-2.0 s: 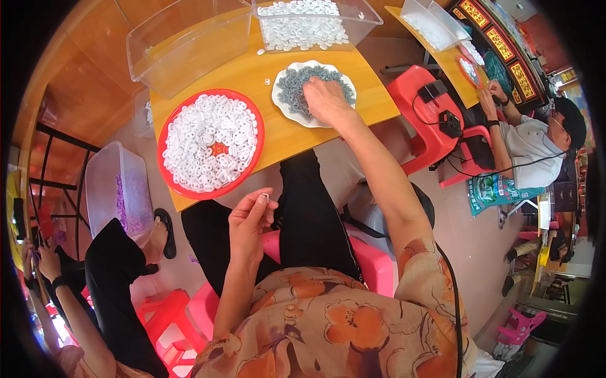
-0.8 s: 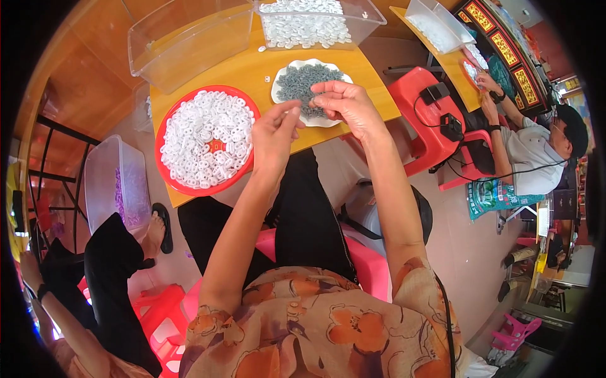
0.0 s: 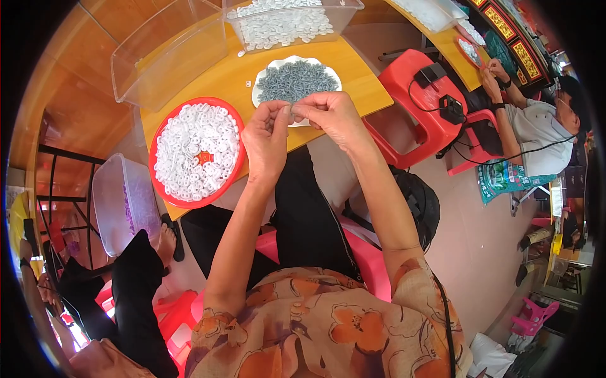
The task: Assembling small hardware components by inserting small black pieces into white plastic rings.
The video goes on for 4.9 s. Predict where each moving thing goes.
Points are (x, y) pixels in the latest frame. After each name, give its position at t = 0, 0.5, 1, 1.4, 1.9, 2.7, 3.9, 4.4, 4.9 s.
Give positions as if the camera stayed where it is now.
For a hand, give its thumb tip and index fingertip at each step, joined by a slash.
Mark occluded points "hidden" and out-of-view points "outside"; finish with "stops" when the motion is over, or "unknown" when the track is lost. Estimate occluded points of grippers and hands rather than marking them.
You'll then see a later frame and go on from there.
white plastic ring: (288, 109) (289, 110) (261, 134) (238, 161) (221, 173) (228, 173) (224, 185) (211, 203) (184, 215)
small dark gray piece: (292, 106) (298, 95) (264, 132) (240, 161) (228, 170) (233, 173) (229, 184) (213, 203) (187, 214)
left hand: (287, 116)/(287, 115) (289, 118)/(290, 119) (259, 143)/(264, 141) (235, 168)/(238, 158) (220, 180)/(220, 163) (228, 182)/(221, 160) (224, 194)/(229, 197) (212, 213)/(218, 215) (186, 223)/(192, 226)
right hand: (296, 115)/(294, 117) (301, 101)/(306, 99) (275, 139)/(272, 133) (250, 169)/(249, 164) (239, 178)/(237, 172) (242, 182)/(241, 178) (236, 190)/(239, 189) (218, 210)/(220, 207) (192, 216)/(192, 216)

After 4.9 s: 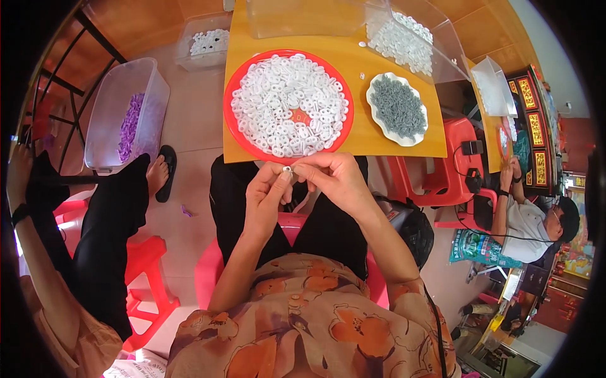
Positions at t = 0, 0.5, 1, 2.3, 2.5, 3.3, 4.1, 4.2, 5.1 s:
white plastic ring: (287, 169) (259, 162) (268, 161) (253, 159) (253, 158) (255, 159) (261, 169) stops
small dark gray piece: (291, 170) (262, 167) (271, 166) (257, 163) (256, 163) (259, 164) (266, 173) stops
left hand: (286, 180)/(290, 186) (258, 173)/(261, 177) (266, 171)/(270, 174) (249, 169)/(254, 173) (250, 169)/(254, 172) (253, 168)/(257, 174) (257, 177)/(262, 178) stops
right hand: (300, 177)/(294, 175) (182, 278)/(138, 249) (212, 327)/(184, 316) (323, 121)/(322, 114) (317, 123)/(318, 119) (307, 126)/(313, 121) (282, 168)/(282, 162) (281, 169)/(281, 162) (287, 168)/(282, 154)

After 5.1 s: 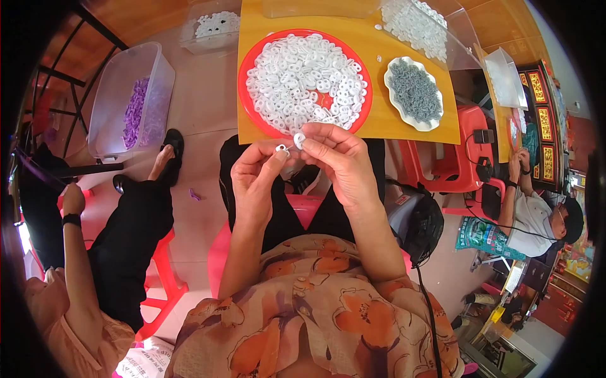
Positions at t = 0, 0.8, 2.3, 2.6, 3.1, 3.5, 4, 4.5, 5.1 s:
white plastic ring: (281, 149) (283, 149) (363, 171) (353, 183) (334, 185) (326, 188) (319, 182) (342, 192) hidden
white plastic ring: (299, 140) (297, 143) (366, 169) (357, 180) (336, 182) (328, 186) (320, 181) (343, 191) hidden
left hand: (281, 159)/(285, 159) (282, 159)/(286, 159) (363, 183)/(366, 166) (357, 198)/(361, 178) (339, 199)/(344, 179) (335, 204)/(341, 181) (327, 196)/(333, 178) (328, 200)/(341, 174) (323, 234)/(322, 226)
right hand: (309, 149)/(304, 135) (307, 152)/(302, 139) (378, 179)/(388, 175) (370, 189)/(388, 189) (353, 192)/(340, 203) (341, 195)/(329, 200) (334, 193)/(324, 196) (356, 199)/(347, 208) (430, 156)/(416, 155)

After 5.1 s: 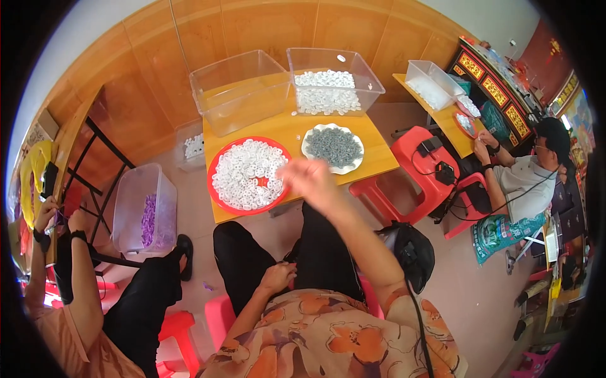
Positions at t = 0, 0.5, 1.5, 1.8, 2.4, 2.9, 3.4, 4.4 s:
left hand: (296, 282)/(295, 278) (292, 287)/(291, 288) (289, 291)/(287, 289) (259, 275)/(237, 263) (250, 254)/(241, 260) (247, 286)/(244, 298) (263, 258)/(254, 269) (231, 204)/(228, 199)
right hand: (282, 180)/(279, 185) (297, 282)/(301, 283) (299, 288)/(301, 284) (330, 253)/(334, 241) (350, 232)/(362, 237) (349, 275)/(357, 279) (305, 237)/(312, 238) (259, 178)/(256, 177)

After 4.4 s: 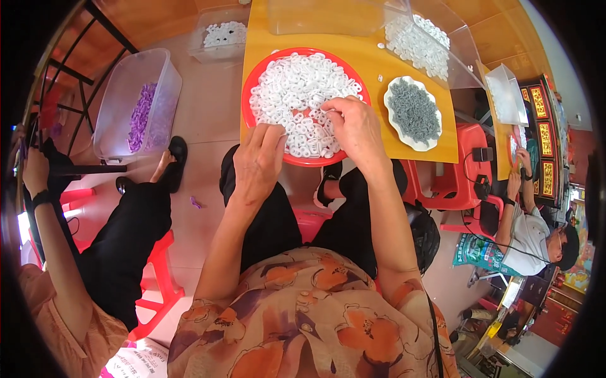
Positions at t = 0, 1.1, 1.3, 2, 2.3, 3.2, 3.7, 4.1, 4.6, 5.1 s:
white plastic ring: hidden (303, 112) (308, 119) (320, 153) (315, 152) (305, 143) (304, 143) (299, 143) stops
small dark gray piece: hidden hidden hidden hidden hidden hidden (429, 111) (426, 106) (426, 106) (382, 111)
left hand: (281, 146)/(280, 139) (262, 139)/(262, 130) (293, 145)/(301, 145) (311, 162)/(314, 166) (311, 161)/(316, 166) (301, 151)/(309, 151) (301, 151)/(308, 150) (296, 151)/(304, 150) stops
right hand: (335, 119)/(330, 114) (314, 119)/(313, 113) (314, 130)/(310, 126) (333, 170)/(329, 162) (416, 123)/(415, 120) (423, 123)/(424, 123) (427, 120)/(428, 118) (424, 118)/(423, 113) (423, 119)/(425, 109) (388, 123)/(390, 105)

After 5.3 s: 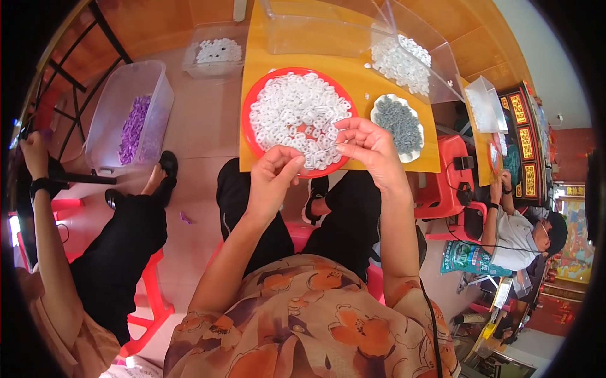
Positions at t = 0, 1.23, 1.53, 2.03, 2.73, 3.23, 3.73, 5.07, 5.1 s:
white plastic ring: (301, 158) (298, 155) (294, 155) (294, 154) (289, 159) (295, 162) (314, 166) (324, 175) (324, 175)
small dark gray piece: (337, 144) (302, 153) (300, 155) (299, 155) (288, 162) (298, 165) (320, 163) (331, 179) (331, 179)
left hand: (301, 166)/(303, 162) (294, 163)/(296, 161) (295, 164)/(297, 164) (292, 161)/(295, 164) (291, 165)/(296, 170) (296, 171)/(300, 177) (309, 175)/(309, 173) (320, 182)/(321, 188) (320, 182)/(321, 187)
right hand: (342, 154)/(340, 134) (306, 161)/(303, 166) (309, 165)/(307, 162) (310, 167)/(309, 163) (300, 169)/(298, 164) (303, 175)/(307, 169) (328, 168)/(324, 183) (334, 196)/(333, 185) (335, 194)/(334, 184)

